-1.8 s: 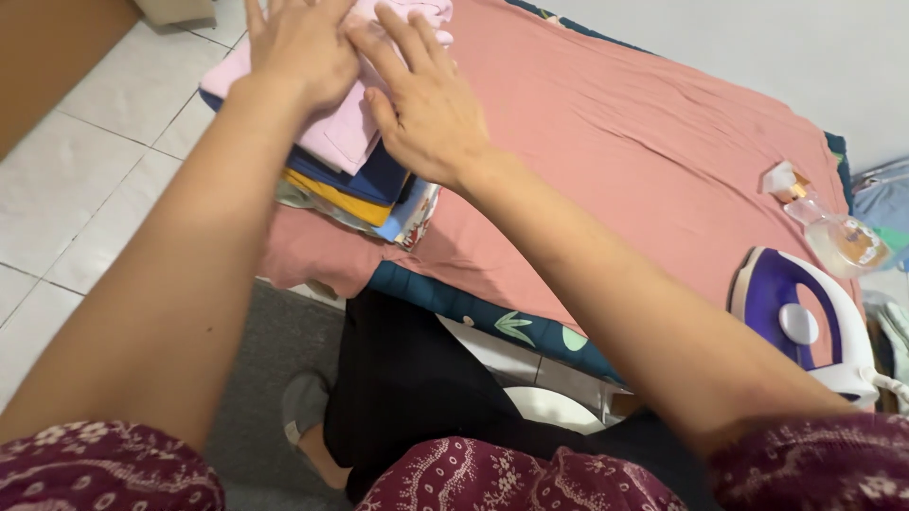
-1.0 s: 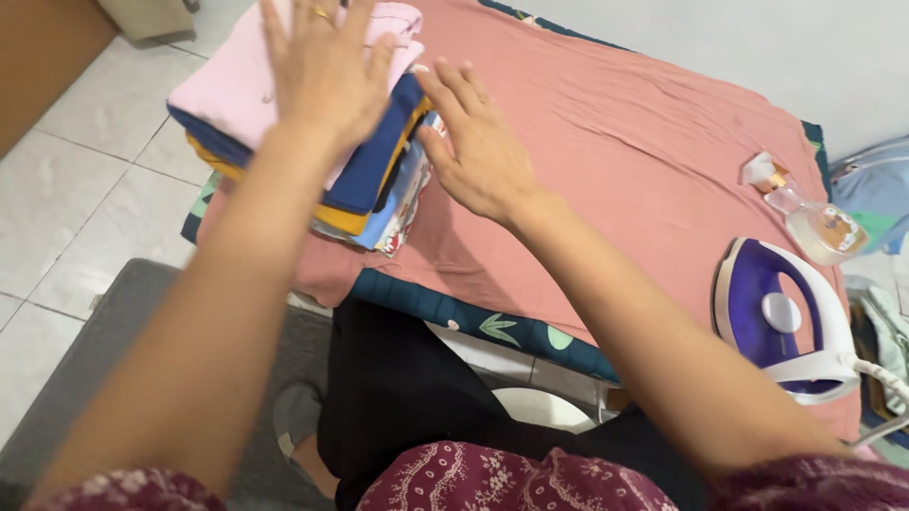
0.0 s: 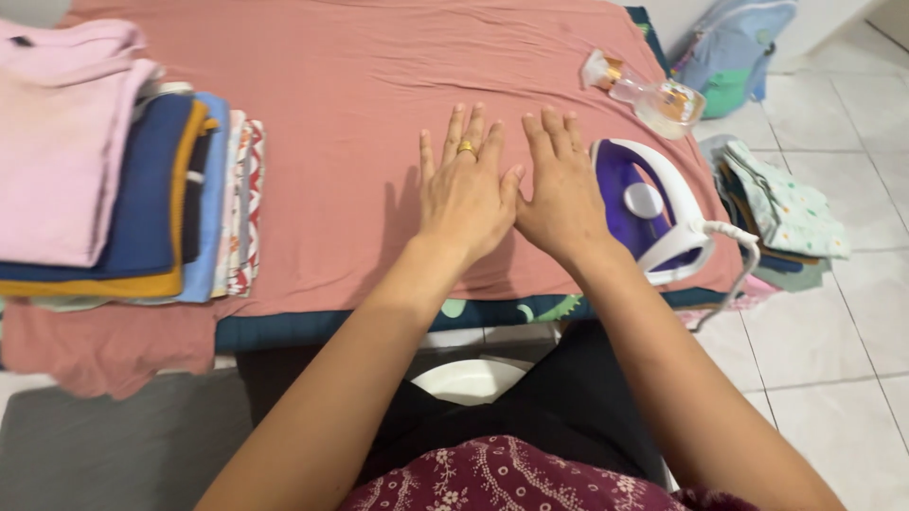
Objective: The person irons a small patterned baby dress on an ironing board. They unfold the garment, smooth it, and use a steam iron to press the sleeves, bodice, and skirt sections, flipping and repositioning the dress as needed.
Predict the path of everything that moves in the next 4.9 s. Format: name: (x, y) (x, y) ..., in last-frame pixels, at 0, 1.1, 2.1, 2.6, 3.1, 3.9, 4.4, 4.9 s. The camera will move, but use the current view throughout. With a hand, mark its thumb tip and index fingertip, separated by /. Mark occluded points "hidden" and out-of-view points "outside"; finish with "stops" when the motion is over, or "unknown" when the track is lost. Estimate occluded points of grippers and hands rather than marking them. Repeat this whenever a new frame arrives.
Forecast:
mint floral baby dress: (788, 206) (788, 206) (829, 124) (880, 81) (674, 74) (554, 188) (571, 203) (656, 155)
purple and white steam iron: (648, 207) (648, 207) (648, 207) (648, 207) (648, 207) (648, 207) (727, 243) (765, 242)
left hand: (520, 173)/(497, 123) (687, 201)/(687, 142) (721, 230)/(726, 172) (713, 230)/(716, 177) (596, 99)/(588, 108) (502, 202)/(508, 170) (540, 211)/(532, 173) (593, 165)/(589, 120)
right hand: (512, 181)/(532, 116) (782, 168)/(782, 168) (830, 155)/(820, 161) outside (740, 51)/(717, 51) (726, 183)/(734, 175) (723, 229)/(745, 223) (764, 200)/(780, 190)

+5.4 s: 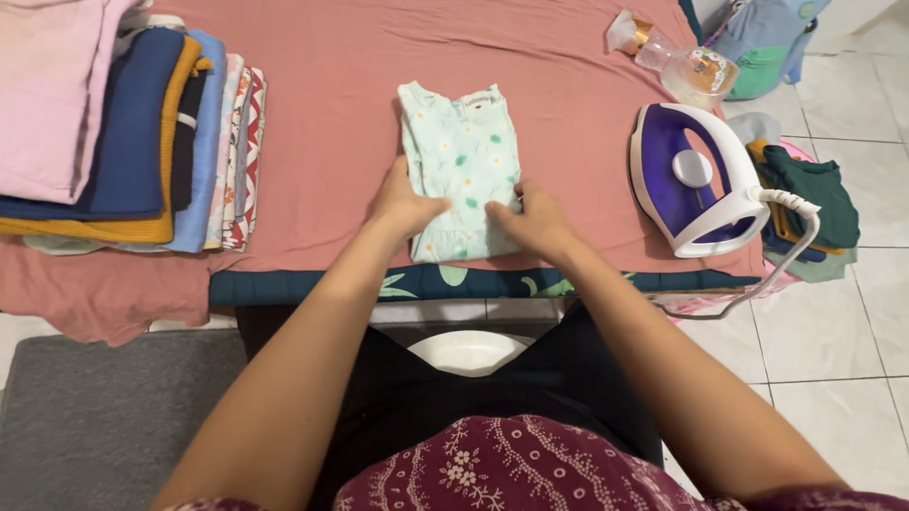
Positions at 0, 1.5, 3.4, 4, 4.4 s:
mint floral baby dress: (460, 170) (512, 143) (326, 164) (318, 161) (321, 170)
left hand: (450, 203)/(419, 162) (483, 144)/(486, 125) (227, 32)/(193, 5) (398, 153)/(403, 110) (414, 186)/(400, 136)
right hand: (491, 205)/(515, 191) (593, 12)/(568, 20) (579, 183)/(584, 181) (573, 160)/(577, 169) (563, 151)/(576, 166)

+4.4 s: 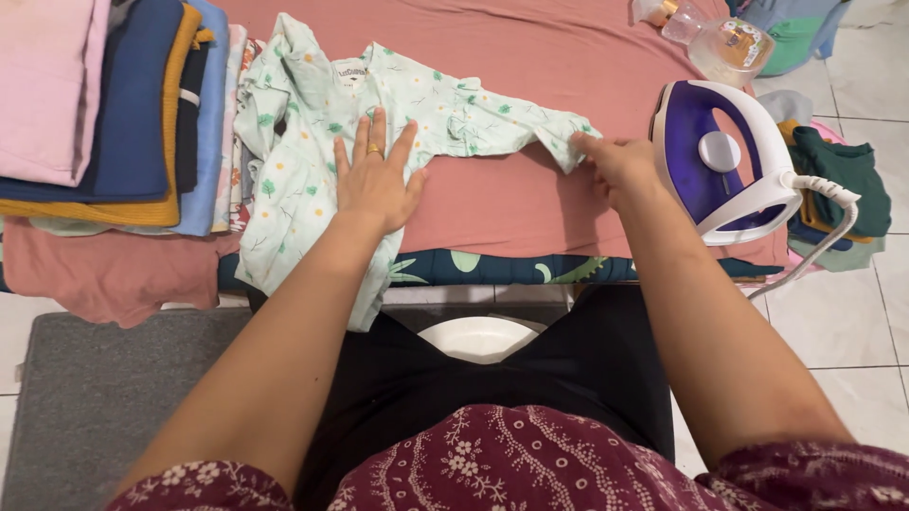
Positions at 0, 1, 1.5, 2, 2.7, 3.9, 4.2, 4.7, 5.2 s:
mint floral baby dress: (330, 156) (333, 158) (334, 158) (385, 169) (393, 167) (345, 157) stops
purple and white steam iron: (723, 159) (723, 159) (723, 159) (723, 159) (723, 159) (712, 123) (559, 119) (473, 144) (457, 104)
left hand: (424, 174)/(411, 122) (428, 174)/(414, 123) (434, 175)/(419, 122) (408, 103)/(416, 63) (444, 112)/(410, 68) (417, 171)/(403, 132) stops
right hand: (579, 140)/(592, 155) (605, 120)/(610, 121) (591, 163)/(602, 143) (600, 174)/(606, 154) (610, 170)/(606, 161) (709, 90)/(737, 110) (578, 73)/(588, 98) (468, 96)/(496, 131) (442, 52)/(471, 71)

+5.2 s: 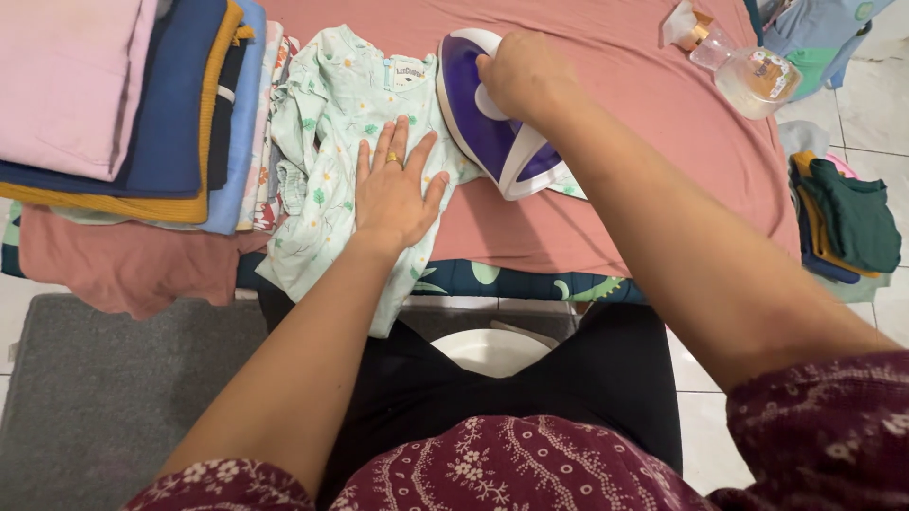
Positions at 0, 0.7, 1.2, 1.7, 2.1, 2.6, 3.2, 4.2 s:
purple and white steam iron: (500, 114) (554, 171) (545, 113) (619, 162) (617, 150) (600, 216) (579, 192) (610, 221)
right hand: (479, 59)/(505, 79) (541, 131)/(575, 137) (534, 66)/(566, 72) (608, 120)/(642, 132) (614, 107)/(637, 136) (594, 170)/(618, 201) (570, 149)/(598, 163) (605, 185)/(629, 213)

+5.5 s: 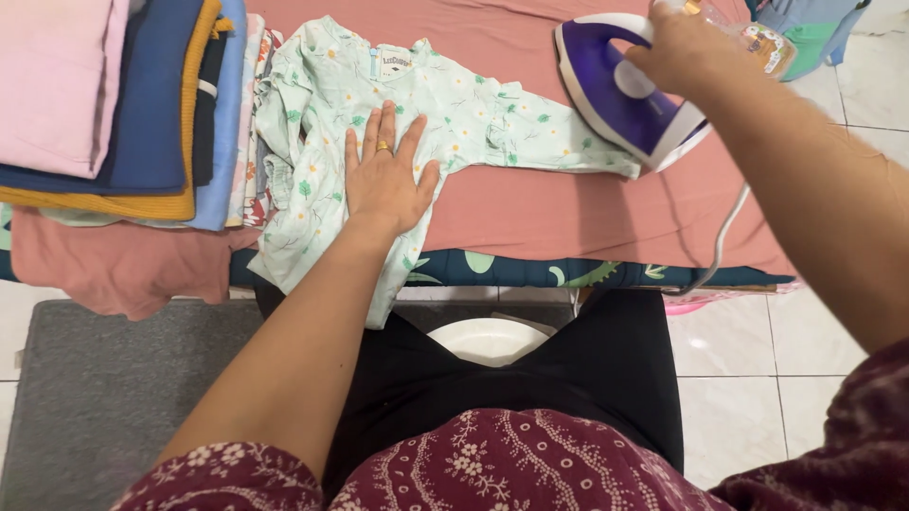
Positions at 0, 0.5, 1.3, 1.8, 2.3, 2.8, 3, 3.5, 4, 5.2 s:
mint floral baby dress: (364, 149) (364, 149) (364, 149) (382, 166) (534, 210) (619, 246) (608, 247) (604, 247) (619, 203) (581, 214)
purple and white steam iron: (635, 88) (668, 82) (706, 75) (706, 75) (706, 75) (706, 75) (706, 75) (706, 75) (706, 75) (686, 78)
left hand: (434, 167)/(419, 118) (432, 169)/(417, 120) (433, 180)/(416, 128) (403, 235)/(392, 220) (629, 261)/(630, 235) (585, 241)/(601, 225) (462, 205)/(447, 163) (424, 218)/(418, 204) (404, 114)/(393, 128) (324, 133)/(309, 130)
right hand: (627, 59)/(657, 32) (667, 57)/(690, 32) (614, 137)/(667, 109) (634, 159)/(640, 160) (819, 157)/(834, 132) (769, 206)/(811, 170) (672, 145)/(679, 139) (609, 146)/(612, 160) (658, 101)/(655, 99) (689, 52)/(744, 31)

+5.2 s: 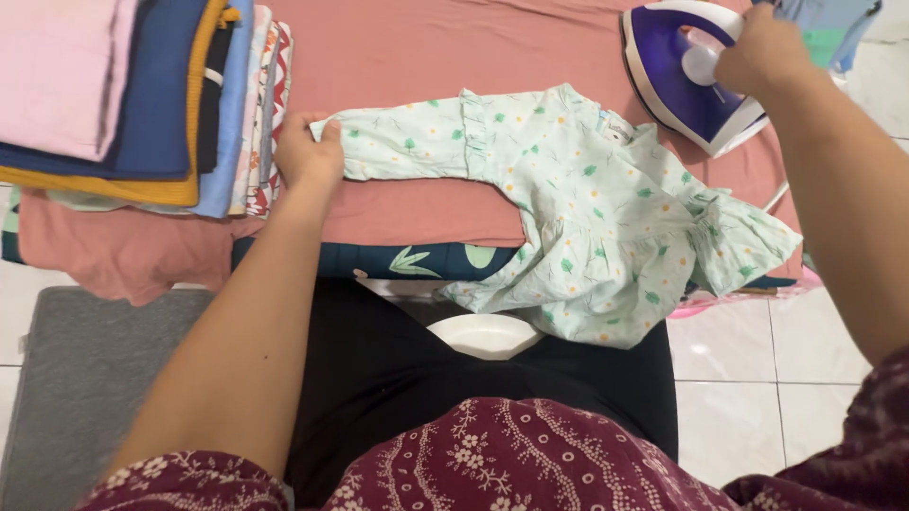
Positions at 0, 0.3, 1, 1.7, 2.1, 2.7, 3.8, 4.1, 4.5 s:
mint floral baby dress: (589, 210) (592, 209) (598, 227) (595, 233) (591, 232) (589, 221) (583, 225) (578, 223) (585, 221)
purple and white steam iron: (699, 74) (705, 75) (609, 167) (564, 155) (556, 153) (548, 114) (467, 145) (437, 142) (430, 150)
left hand: (333, 124)/(318, 122) (345, 128)/(326, 122) (361, 153)/(318, 140) (353, 117)/(328, 105) (350, 152)/(328, 119) (352, 140)/(327, 119) (356, 152)/(318, 108) (348, 149)/(306, 115) (333, 171)/(307, 151)
right hand: (702, 48)/(759, 27) (711, 50)/(752, 42) (646, 126)/(651, 145) (569, 107)/(595, 110) (561, 139)/(568, 118) (560, 94)/(569, 71) (477, 129)/(464, 98) (447, 121)/(439, 89) (446, 124)/(439, 109)

